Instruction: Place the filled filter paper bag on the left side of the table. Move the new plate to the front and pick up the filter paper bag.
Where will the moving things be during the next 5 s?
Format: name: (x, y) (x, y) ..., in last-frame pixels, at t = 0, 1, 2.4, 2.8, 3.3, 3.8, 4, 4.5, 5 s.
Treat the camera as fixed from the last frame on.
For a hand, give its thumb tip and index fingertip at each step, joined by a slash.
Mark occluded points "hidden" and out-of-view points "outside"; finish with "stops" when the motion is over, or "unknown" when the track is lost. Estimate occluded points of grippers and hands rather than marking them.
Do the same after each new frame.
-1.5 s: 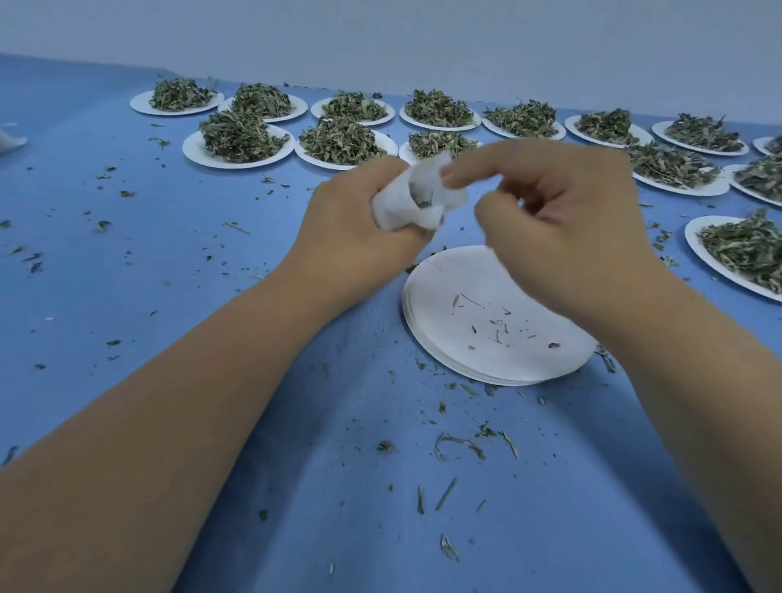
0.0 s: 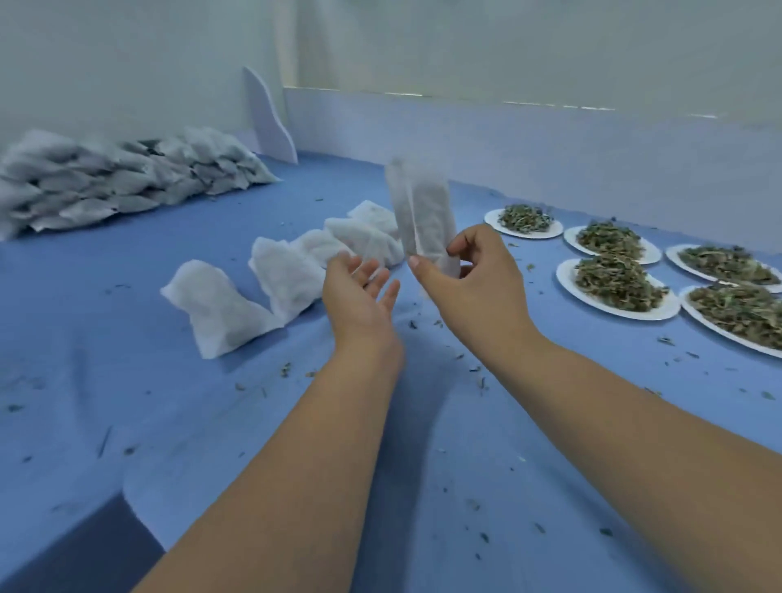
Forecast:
filled white filter paper bag: (424, 220) (362, 227) (362, 227) (362, 227) (362, 227) hidden hidden hidden hidden
white paper plate of herbs: (617, 290) (617, 290) (620, 288) (673, 282) outside outside outside outside outside
bunch of dried green herbs: (617, 280) (617, 280) (617, 280) (670, 271) outside outside outside outside outside
left hand: (349, 256)/(370, 259) (441, 254)/(453, 275) (561, 274)/(556, 260) (593, 277)/(590, 262) outside outside outside outside outside
right hand: (411, 255)/(449, 255) (434, 246)/(465, 233) (660, 235)/(662, 263) (748, 230)/(735, 264) outside outside outside outside outside

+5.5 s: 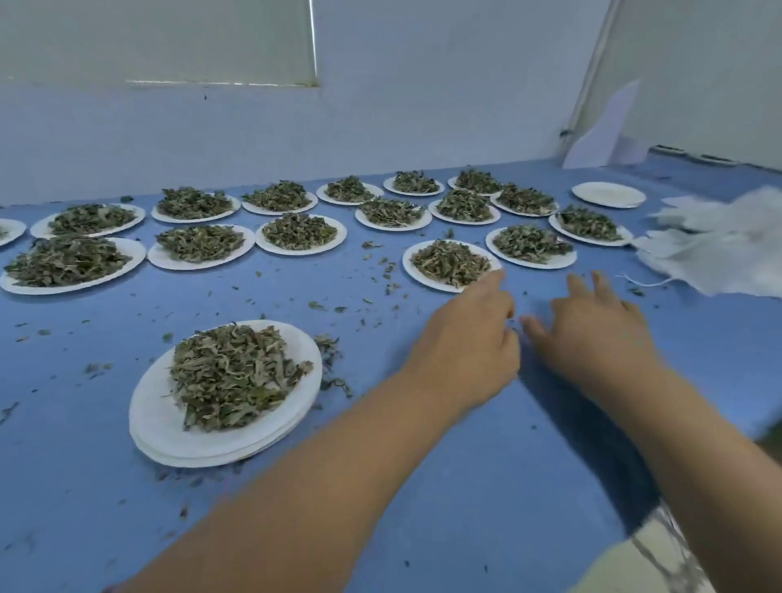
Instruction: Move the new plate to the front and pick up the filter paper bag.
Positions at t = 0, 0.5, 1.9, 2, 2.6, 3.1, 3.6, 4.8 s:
white drawstring filter paper bag: hidden hidden (525, 270) (490, 268) (462, 294) (448, 253) (266, 186) (79, 301)
left hand: (497, 326)/(502, 322) (490, 342)/(501, 339) (513, 341)/(487, 275) (535, 342)/(480, 257) (452, 290)/(441, 247) (412, 267)/(430, 286) (229, 187)/(242, 172) (90, 338)/(56, 246)
right hand: (525, 315)/(555, 321) (596, 287)/(635, 290) (519, 267)/(527, 255) (496, 259)/(505, 243) (466, 237)/(474, 216) (461, 279)/(456, 280) (334, 219)/(327, 212) (106, 306)/(136, 318)

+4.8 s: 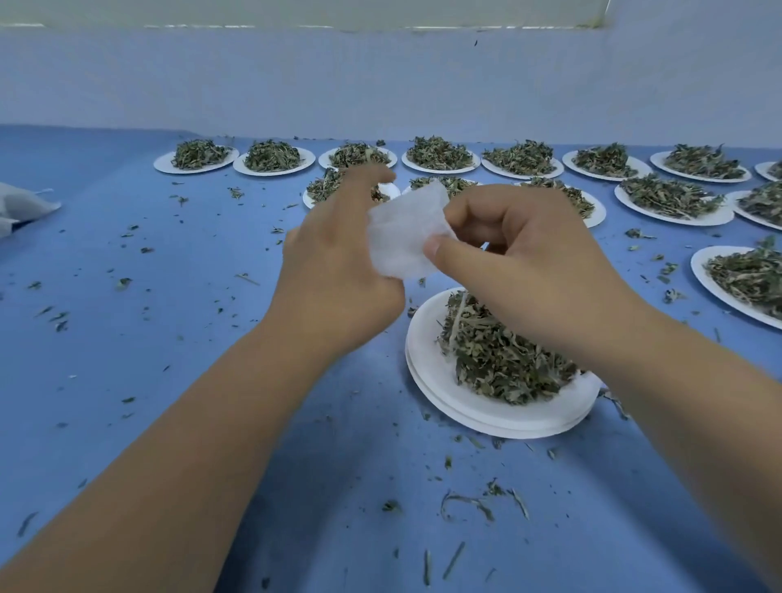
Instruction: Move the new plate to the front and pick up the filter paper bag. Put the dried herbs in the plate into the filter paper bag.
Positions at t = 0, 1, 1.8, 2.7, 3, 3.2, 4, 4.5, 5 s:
white drawstring filter paper bag: (403, 232) (388, 234) (357, 237) (382, 242) (386, 254) (393, 253) (388, 252) (417, 301) (421, 295)
bunch of dried green herbs: (507, 350) (507, 350) (507, 350) (507, 350) (507, 350) (507, 350) (507, 350) (496, 336) (506, 307)
left hand: (392, 267)/(393, 176) (409, 244)/(396, 205) (382, 228)/(371, 169) (411, 263)/(392, 137) (407, 263)/(404, 147) (417, 267)/(418, 156) (375, 271)/(403, 212) (387, 315)/(429, 265) (391, 309)/(426, 260)
right hand: (432, 244)/(450, 262) (412, 273)/(425, 285) (408, 217)/(404, 221) (426, 224)/(397, 199) (413, 264)/(376, 270) (388, 279)/(393, 300) (425, 255)/(413, 265) (477, 344)/(455, 300) (503, 304)/(491, 273)

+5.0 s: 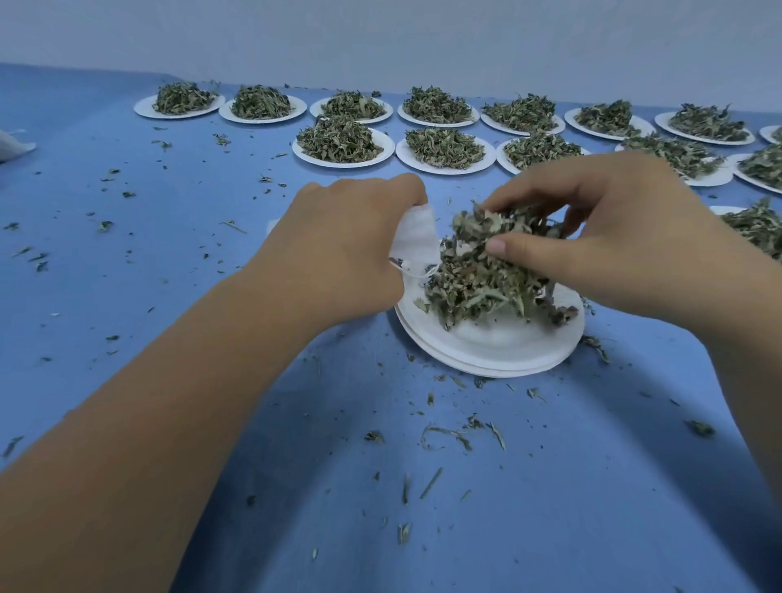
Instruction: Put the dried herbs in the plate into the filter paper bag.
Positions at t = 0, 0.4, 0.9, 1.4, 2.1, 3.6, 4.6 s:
white drawstring filter paper bag: (411, 241) (422, 244) (425, 247) (439, 252) (443, 262) (477, 200) (475, 187)
bunch of dried green herbs: (495, 251) (486, 248) (488, 244) (480, 242) (469, 261) (498, 221) (505, 228)
left hand: (380, 254)/(417, 204) (401, 265)/(427, 215) (428, 266)/(439, 230) (442, 271)/(455, 225) (450, 275)/(482, 186) (450, 213)/(461, 196) (460, 222)/(456, 222)
right hand: (491, 244)/(482, 212) (459, 258)/(454, 232) (468, 257)/(452, 231) (458, 258)/(468, 225) (470, 254)/(445, 246) (482, 205)/(479, 166) (478, 206)/(499, 199)

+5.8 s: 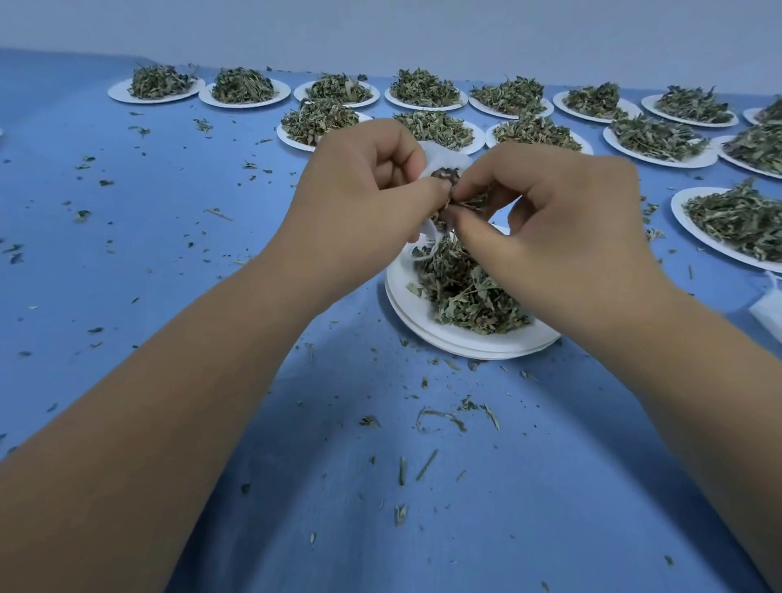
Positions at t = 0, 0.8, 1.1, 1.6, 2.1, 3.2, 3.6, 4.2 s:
white drawstring filter paper bag: (437, 183) (431, 212) (419, 200) (415, 198) (419, 202) (401, 193) (394, 177) (379, 192)
bunch of dried green herbs: (451, 196) (453, 210) (434, 199) (396, 206) (399, 215) (467, 285) stops
left hand: (436, 186)/(417, 190) (445, 202)/(417, 208) (427, 184)/(400, 193) (407, 201)/(391, 196) (397, 195)/(388, 185) (351, 213)/(415, 126) (415, 237)/(404, 148) (389, 233)/(413, 180)
right hand: (456, 207)/(456, 205) (450, 205)/(462, 193) (440, 199)/(453, 167) (403, 214)/(407, 161) (423, 190)/(439, 177) (430, 170)/(438, 145) (434, 158)/(446, 138) (379, 220)/(394, 249)

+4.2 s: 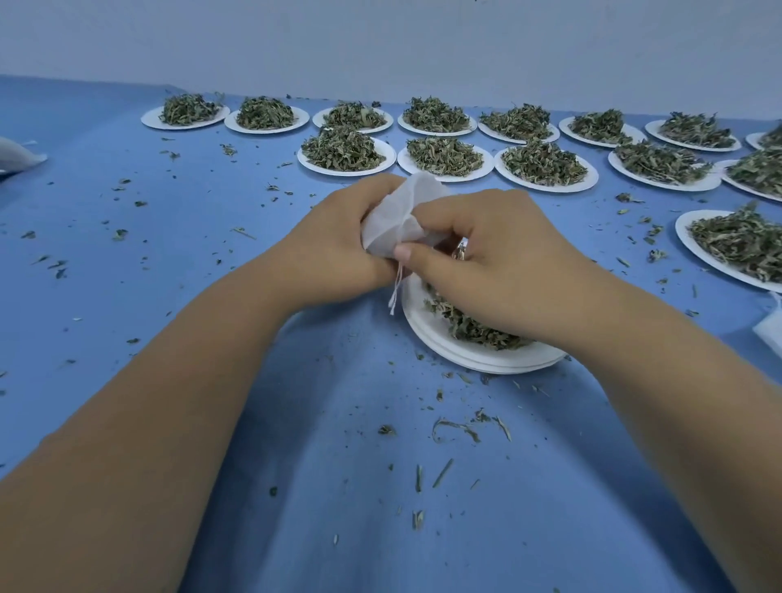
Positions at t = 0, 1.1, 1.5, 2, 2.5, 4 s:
white drawstring filter paper bag: (398, 216) (403, 212) (414, 236) (420, 242) (418, 245) (442, 246)
bunch of dried green herbs: (477, 315) (477, 315) (488, 294) (499, 257) (480, 253) (491, 292)
left hand: (406, 254)/(429, 205) (392, 242)/(401, 209) (387, 251)/(406, 231) (387, 253)/(405, 226) (409, 254)/(418, 229) (440, 261)/(432, 245)
right hand: (399, 243)/(412, 269) (470, 258)/(451, 217) (486, 304)/(466, 270) (479, 256)/(470, 232) (467, 242)/(470, 239) (466, 240)/(476, 243)

